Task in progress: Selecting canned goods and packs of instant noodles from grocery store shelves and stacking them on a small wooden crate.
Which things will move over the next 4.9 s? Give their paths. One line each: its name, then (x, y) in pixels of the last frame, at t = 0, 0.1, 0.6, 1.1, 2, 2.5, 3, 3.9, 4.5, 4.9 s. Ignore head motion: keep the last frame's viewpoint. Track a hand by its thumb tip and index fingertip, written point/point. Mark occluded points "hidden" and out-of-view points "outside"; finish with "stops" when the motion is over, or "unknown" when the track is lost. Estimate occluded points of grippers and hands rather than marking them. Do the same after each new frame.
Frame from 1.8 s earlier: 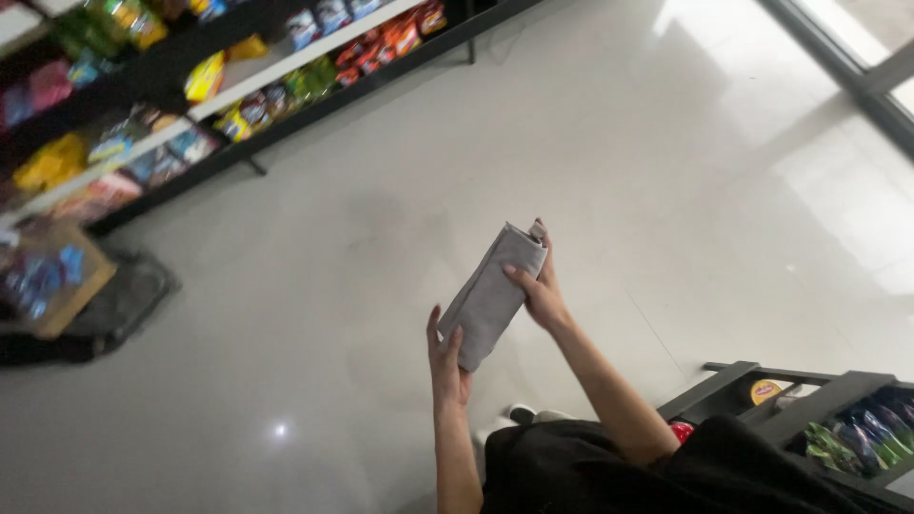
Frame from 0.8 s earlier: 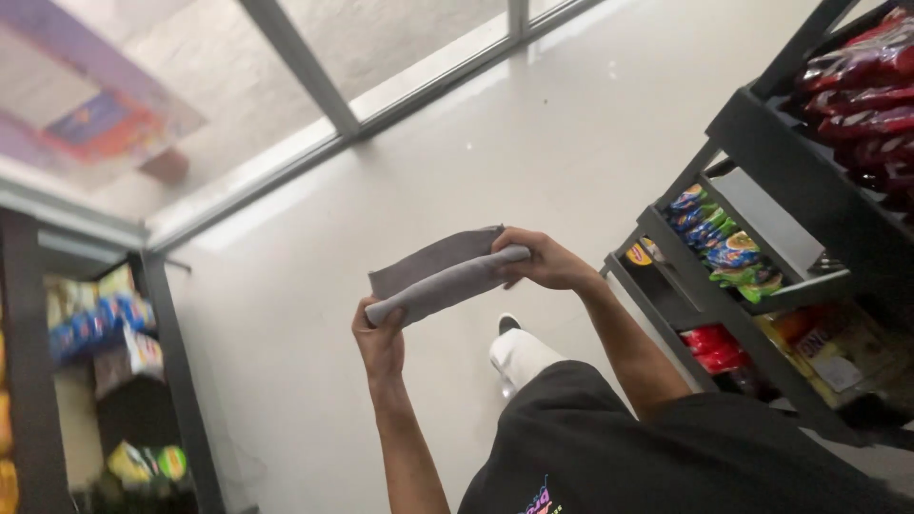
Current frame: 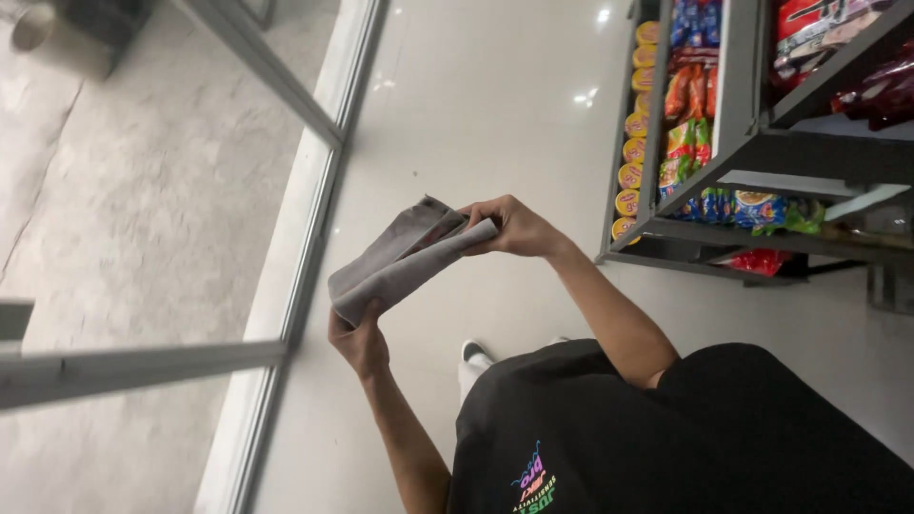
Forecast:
gray cloth: (407, 261) (393, 235) (448, 86) outside outside outside outside outside outside outside
left hand: (378, 301)/(358, 288) (364, 262)/(343, 250) (396, 91)/(391, 77) outside outside outside outside outside outside outside
right hand: (468, 259)/(469, 245) (451, 229)/(455, 212) (494, 108)/(496, 69) (493, 5)/outside outside outside outside outside outside outside

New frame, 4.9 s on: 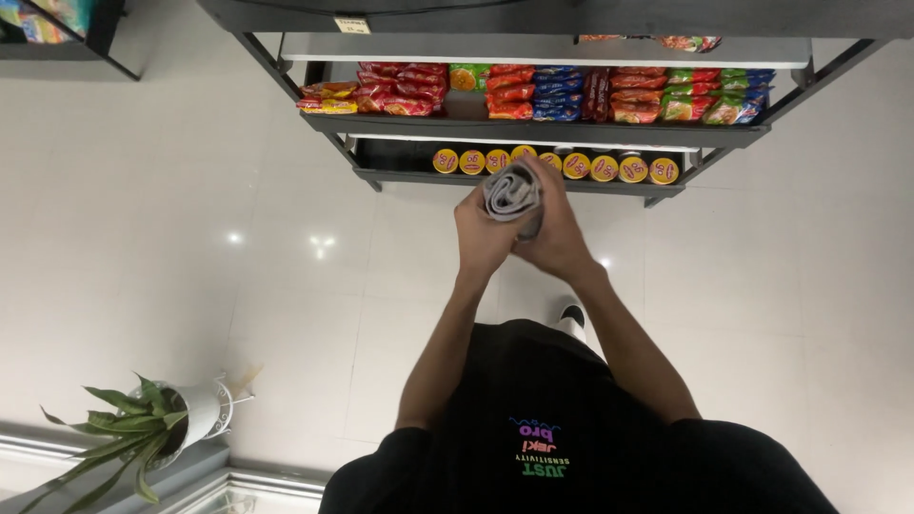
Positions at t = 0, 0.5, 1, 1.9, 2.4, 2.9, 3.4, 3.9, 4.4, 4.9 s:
gray cloth: (513, 196) (681, 118) (753, 6) (801, 76) outside outside outside outside outside outside
left hand: (535, 206)/(518, 180) (603, 60)/(589, 17) outside (706, 16)/outside outside outside outside outside outside outside
right hand: (492, 244)/(527, 154) (634, 141)/(689, 94) (699, 34)/outside (748, 111)/(785, 63) outside outside outside outside outside outside

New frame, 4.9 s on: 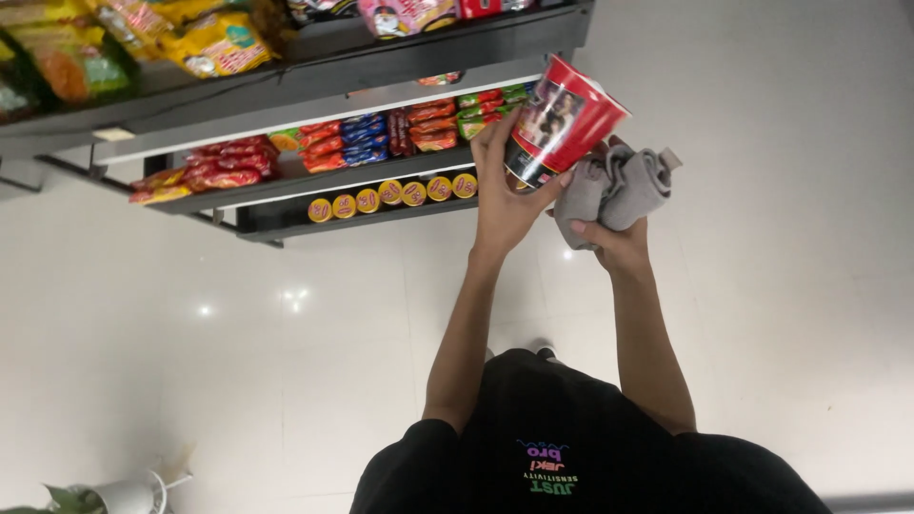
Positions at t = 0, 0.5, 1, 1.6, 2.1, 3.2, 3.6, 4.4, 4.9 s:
gray cloth: (614, 191) (616, 191) (658, 191) (671, 191) (662, 183) (551, 127) (518, 111) (471, 94) (575, 143)
red instant noodle cup: (563, 126) (538, 144) (554, 149) (568, 156) (558, 155) (469, 107) (411, 91) (396, 108) (507, 130)
left hand: (569, 174)/(513, 111) (537, 206)/(489, 125) (564, 215)/(513, 134) (584, 233)/(521, 138) (585, 235)/(517, 134) (492, 186)/(434, 107) (430, 166)/(383, 87) (410, 136)/(379, 93) (490, 141)/(482, 101)
right hand: (572, 226)/(598, 157) (571, 222)/(615, 143) (614, 217)/(648, 161) (621, 221)/(664, 161) (614, 213)/(654, 154) (504, 162)/(535, 96) (476, 140)/(517, 84) (442, 137)/(495, 78) (532, 163)/(587, 123)

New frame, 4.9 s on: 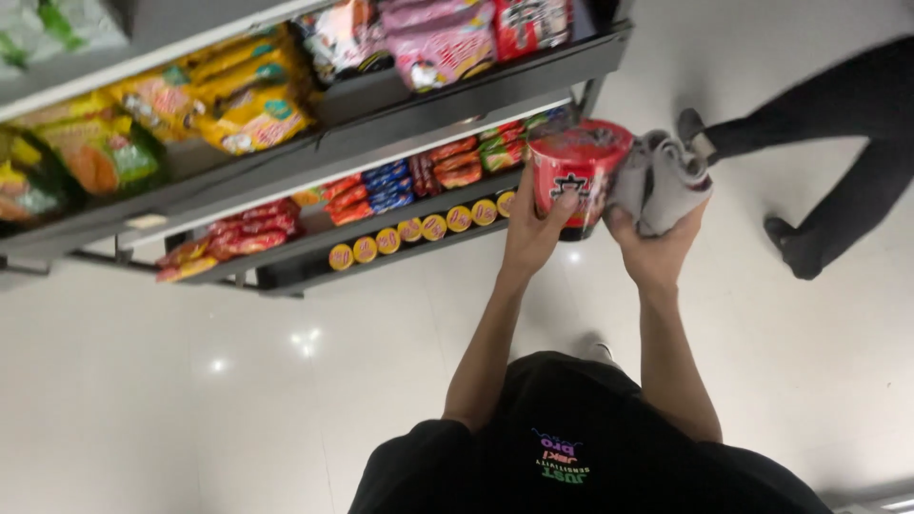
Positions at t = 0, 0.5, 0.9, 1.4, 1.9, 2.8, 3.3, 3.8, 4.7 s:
gray cloth: (658, 183) (791, 185) outside outside outside outside outside outside (730, 186)
red instant noodle cup: (578, 177) (706, 145) outside outside outside outside outside outside (662, 173)
left hand: (567, 192)/(543, 149) (689, 158)/(668, 119) (870, 141)/(913, 148) outside outside outside outside outside (670, 189)/(600, 136)
right hand: (612, 207)/(667, 161) (741, 215)/(808, 164) outside outside outside outside outside outside (701, 211)/(757, 148)

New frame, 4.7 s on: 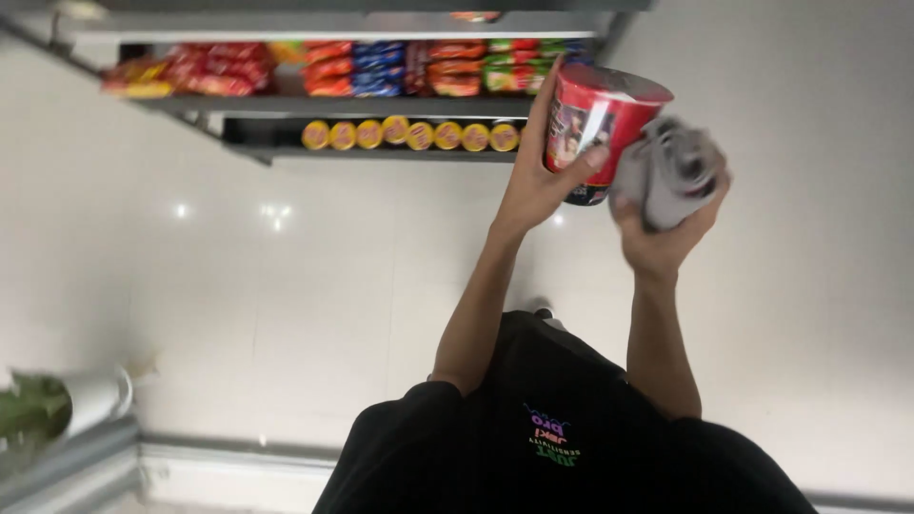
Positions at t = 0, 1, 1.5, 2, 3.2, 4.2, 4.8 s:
gray cloth: (667, 173) (435, 101) (432, 97) (540, 64) (830, 133) outside outside
red instant noodle cup: (600, 131) (346, 93) (348, 91) outside outside hidden hidden
left hand: (602, 153)/(560, 70) (307, 116)/(312, 66) (318, 112)/(354, 71) outside outside outside outside
right hand: (631, 190)/(707, 140) (415, 135)/(434, 70) (419, 135)/(432, 75) (526, 100)/(543, 34) (783, 151)/(852, 110) outside outside

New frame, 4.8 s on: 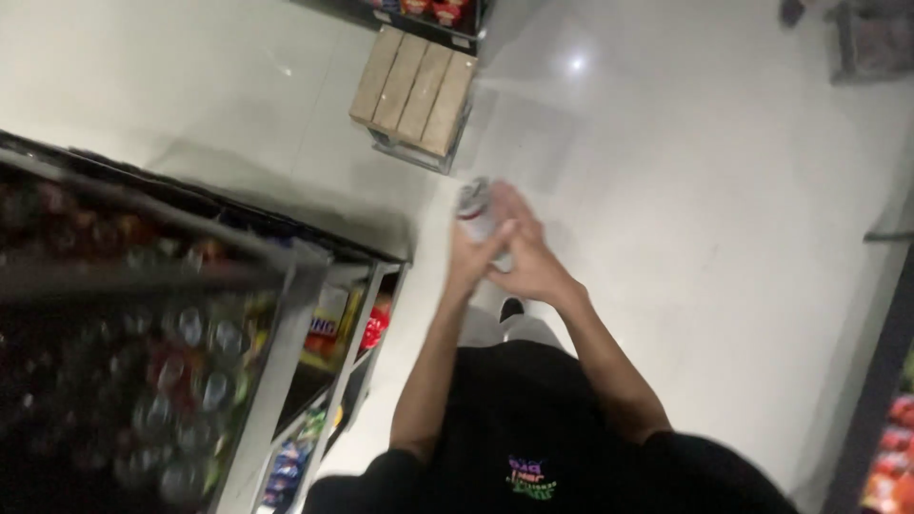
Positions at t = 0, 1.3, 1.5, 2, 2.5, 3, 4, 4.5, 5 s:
gray cloth: (481, 221) (479, 251) (507, 275) (526, 273) (387, 384) (223, 392) (65, 348) (97, 336) (197, 331)
small slatted wooden crate: (414, 91) (509, 194) (536, 217) (553, 218) (396, 333) (221, 344) (67, 325) (102, 359) (205, 356)
left hand: (510, 229)/(504, 199) (469, 252)/(474, 244) (496, 276)/(500, 266) (514, 271)/(521, 267) (376, 387)/(388, 376) (204, 393)/(225, 382) (45, 347)/(74, 337) (80, 331)/(116, 327) (191, 320)/(215, 323)
right hand: (486, 268)/(497, 192) (548, 166)/(547, 146) (566, 188)/(568, 167) (580, 181)/(580, 172) (410, 293)/(413, 288) (244, 302)/(259, 291) (110, 292)/(144, 284) (167, 367)/(206, 365) (257, 376)/(278, 381)

